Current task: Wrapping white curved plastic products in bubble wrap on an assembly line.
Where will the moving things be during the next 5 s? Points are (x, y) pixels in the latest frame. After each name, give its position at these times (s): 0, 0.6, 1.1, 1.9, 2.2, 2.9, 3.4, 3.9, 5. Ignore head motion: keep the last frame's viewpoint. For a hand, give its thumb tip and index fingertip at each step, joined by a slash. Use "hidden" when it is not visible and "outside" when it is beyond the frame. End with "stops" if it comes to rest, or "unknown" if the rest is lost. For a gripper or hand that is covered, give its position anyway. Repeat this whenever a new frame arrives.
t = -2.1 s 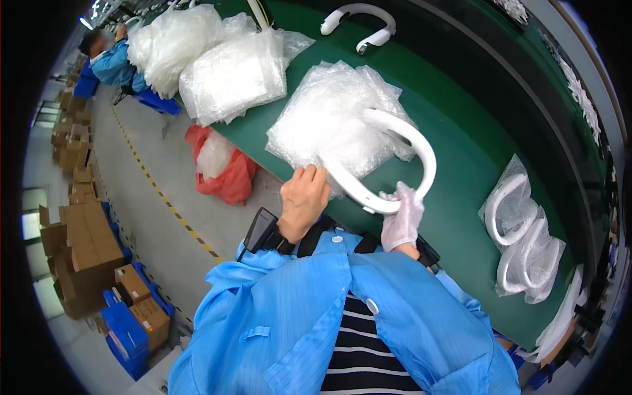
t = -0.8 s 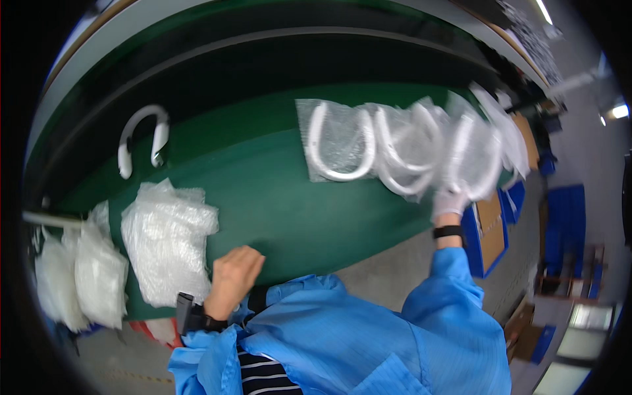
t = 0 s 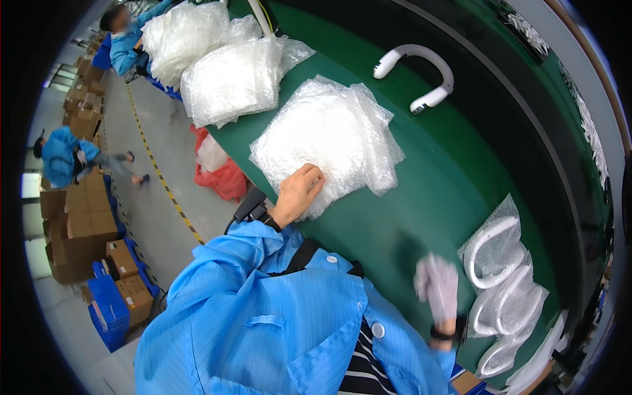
white curved neck fan: (427, 53) (465, 83) (487, 179) (407, 257) (418, 274) (369, 236) (392, 247) (478, 343) (489, 341)
bubble wrap bag: (321, 143) (321, 143) (321, 143) (304, 157) (301, 169) (293, 168) (353, 187) (489, 281) (514, 312)
left hand: (324, 186)/(320, 176) (337, 189)/(333, 183) (293, 151)/(290, 142) (300, 165)/(300, 159) (298, 159)/(293, 152) (300, 191)/(309, 172) (380, 196)/(406, 178) (401, 322)/(430, 328) (329, 193)/(328, 178)
right hand: (434, 264)/(434, 260) (463, 86)/(467, 96) (481, 181)/(476, 179) (399, 245)/(397, 253) (412, 254)/(414, 264) (355, 220)/(359, 226) (365, 221)/(371, 224) (471, 316)/(474, 303) (488, 251)/(483, 262)

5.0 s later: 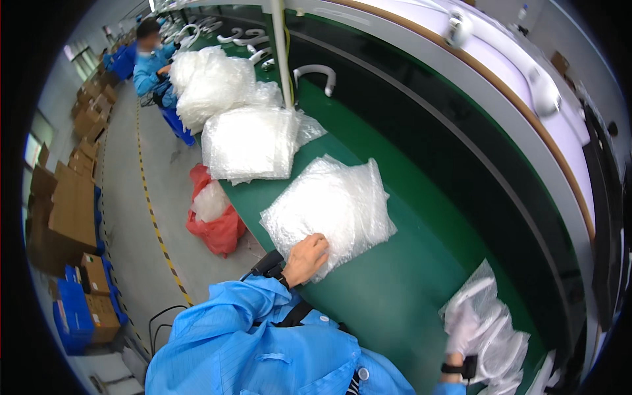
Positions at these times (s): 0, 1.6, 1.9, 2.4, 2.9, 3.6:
white curved neck fan: (320, 69) (445, 163) (475, 298) (412, 330) (399, 317) (402, 306)
bubble wrap bag: (324, 212) (324, 212) (324, 217) (320, 226) (316, 228) (325, 228)
left hand: (326, 257)/(326, 244) (335, 262)/(338, 258) (310, 213)/(310, 214) (332, 245)/(335, 237) (309, 277)/(319, 260) (317, 282)/(318, 282)
right hand: (466, 302)/(462, 313) (421, 211)/(437, 196) (470, 275)/(480, 265) (404, 316)/(406, 318) (395, 305)/(392, 305) (390, 292)/(389, 297)

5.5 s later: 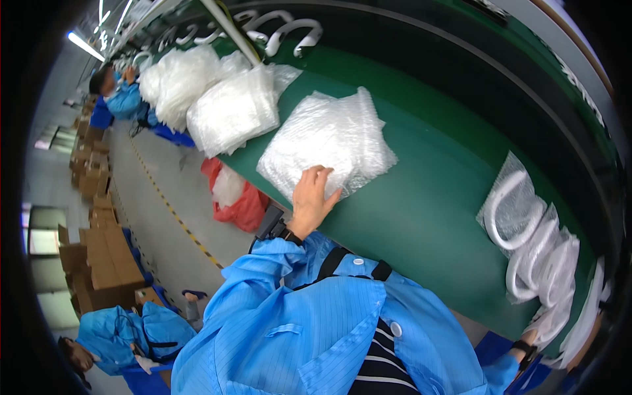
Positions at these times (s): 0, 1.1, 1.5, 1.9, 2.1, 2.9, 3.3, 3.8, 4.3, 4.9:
white curved neck fan: (301, 24) (301, 24) (301, 24) (301, 24) (301, 24) (346, 46) (418, 214) (415, 233) (410, 235) (429, 214)
bunch of bubble wrap bags: (341, 138) (359, 105) (353, 122) (322, 145) stops
left hand: (341, 191)/(335, 175) (320, 85)/(333, 95) (312, 117)/(318, 135) (266, 145)/(276, 147) (274, 166)/(262, 157) (316, 162)/(316, 163) (312, 177)/(310, 174) (321, 176)/(316, 173) (324, 170)/(326, 162) (324, 190)/(334, 177)
right hand: (548, 306)/(544, 306) (381, 99)/(386, 95) (347, 132)/(344, 119) (369, 95)/(378, 88) (355, 50)/(368, 42) (427, 83)/(429, 86) (435, 213)/(437, 212) (419, 232)/(417, 230) (403, 228)/(407, 230) (414, 208)/(414, 211)

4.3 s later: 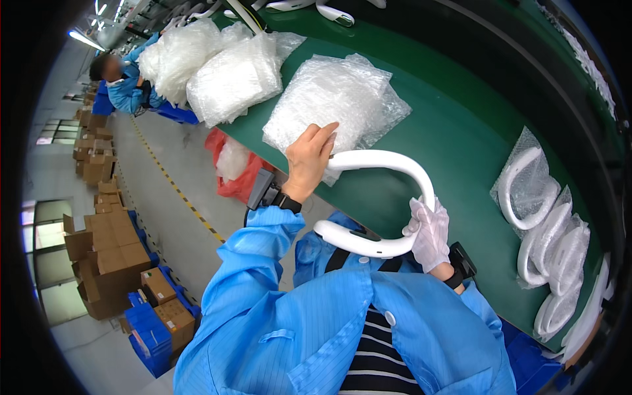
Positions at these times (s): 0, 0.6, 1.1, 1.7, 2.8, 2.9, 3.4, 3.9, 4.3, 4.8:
white curved neck fan: (427, 205) (444, 181) (422, 186) (493, 203) (468, 214) (490, 217) (540, 255) stops
white curved neck fan: outside outside outside outside outside outside outside (423, 22) (467, 41) (475, 160)
bubble wrap bag: (321, 118) (325, 119) (365, 132) (383, 130) (431, 178) (449, 173) (555, 225) (553, 223) (552, 221) (549, 218)
bubble wrap bag: hidden hidden hidden hidden (336, 105) (336, 105) (336, 105) (326, 101) (319, 116) (319, 114)
left hand: (332, 137)/(334, 128) (331, 158)/(342, 144) (366, 179)/(395, 165) (375, 175)/(404, 164) (451, 236)/(484, 237) (442, 262)/(474, 267) (427, 183)/(439, 170) (348, 145)/(344, 133) (337, 135)/(334, 138) (344, 143)/(341, 137)
right hand: (415, 200)/(420, 203) (427, 180)/(427, 184) (411, 177)/(411, 180) (480, 193)/(475, 195) (447, 203)/(448, 198) (475, 213)/(472, 203) (536, 261)/(527, 254) (415, 43)/(426, 37) (465, 62)/(480, 55) (472, 170)/(468, 158)

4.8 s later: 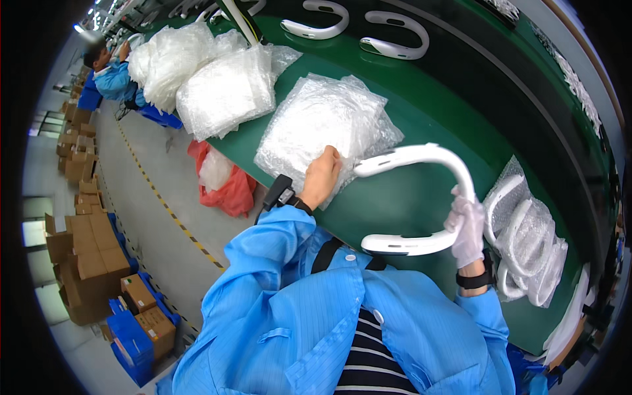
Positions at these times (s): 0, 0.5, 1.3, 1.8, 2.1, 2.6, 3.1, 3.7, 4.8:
white curved neck fan: (467, 197) (444, 197) (407, 167) (481, 152) (522, 158) (528, 167) (538, 182) stops
white curved neck fan: (425, 41) (425, 41) (425, 41) (425, 41) (425, 41) (482, 87) (484, 138) (391, 174) (526, 275)
bubble wrap bag: (316, 136) (319, 139) (318, 148) (436, 129) (524, 140) (526, 145) (531, 153) stops
bubble wrap bag: hidden hidden hidden (313, 137) (313, 137) (312, 135) (311, 139) (308, 137) (532, 246)
left hand: (338, 165)/(335, 159) (330, 170)/(329, 165) (357, 178)/(362, 172) (420, 217)/(427, 206) (358, 167)/(352, 150) (324, 175)/(323, 167) (301, 152)/(296, 155) (321, 165)/(318, 164) (353, 180)/(348, 166)
right hand: (460, 200)/(457, 189) (435, 193)/(432, 194) (384, 183)/(390, 182) (459, 159)/(452, 154) (505, 136)/(495, 137) (476, 93)/(484, 98) (482, 145)/(480, 151) (374, 175)/(375, 182) (505, 250)/(485, 271)

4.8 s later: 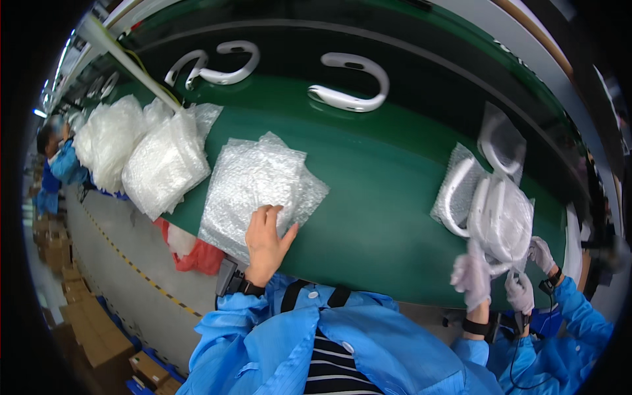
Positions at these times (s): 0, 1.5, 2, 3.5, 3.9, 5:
white curved neck fan: (383, 86) (348, 221) (347, 222) (455, 236) (521, 295) hidden
white curved neck fan: (254, 57) (254, 57) (254, 57) (254, 57) (254, 57) (405, 125)
bubble wrap bag: (252, 196) (240, 209) (233, 212) (417, 196) (531, 268) hidden
bubble wrap bag: hidden hidden hidden (263, 175) (263, 175) (252, 198)
left hand: (296, 224)/(287, 212) (247, 235)/(245, 228) (248, 251)/(247, 243) (376, 289)/(386, 280) (303, 217)/(296, 202) (257, 210)/(254, 215)
right hand: (476, 237)/(461, 264) (330, 224)/(341, 225) (333, 223)/(340, 228) (438, 226)/(430, 222) (521, 270)/(528, 269) (417, 124)/(420, 129)

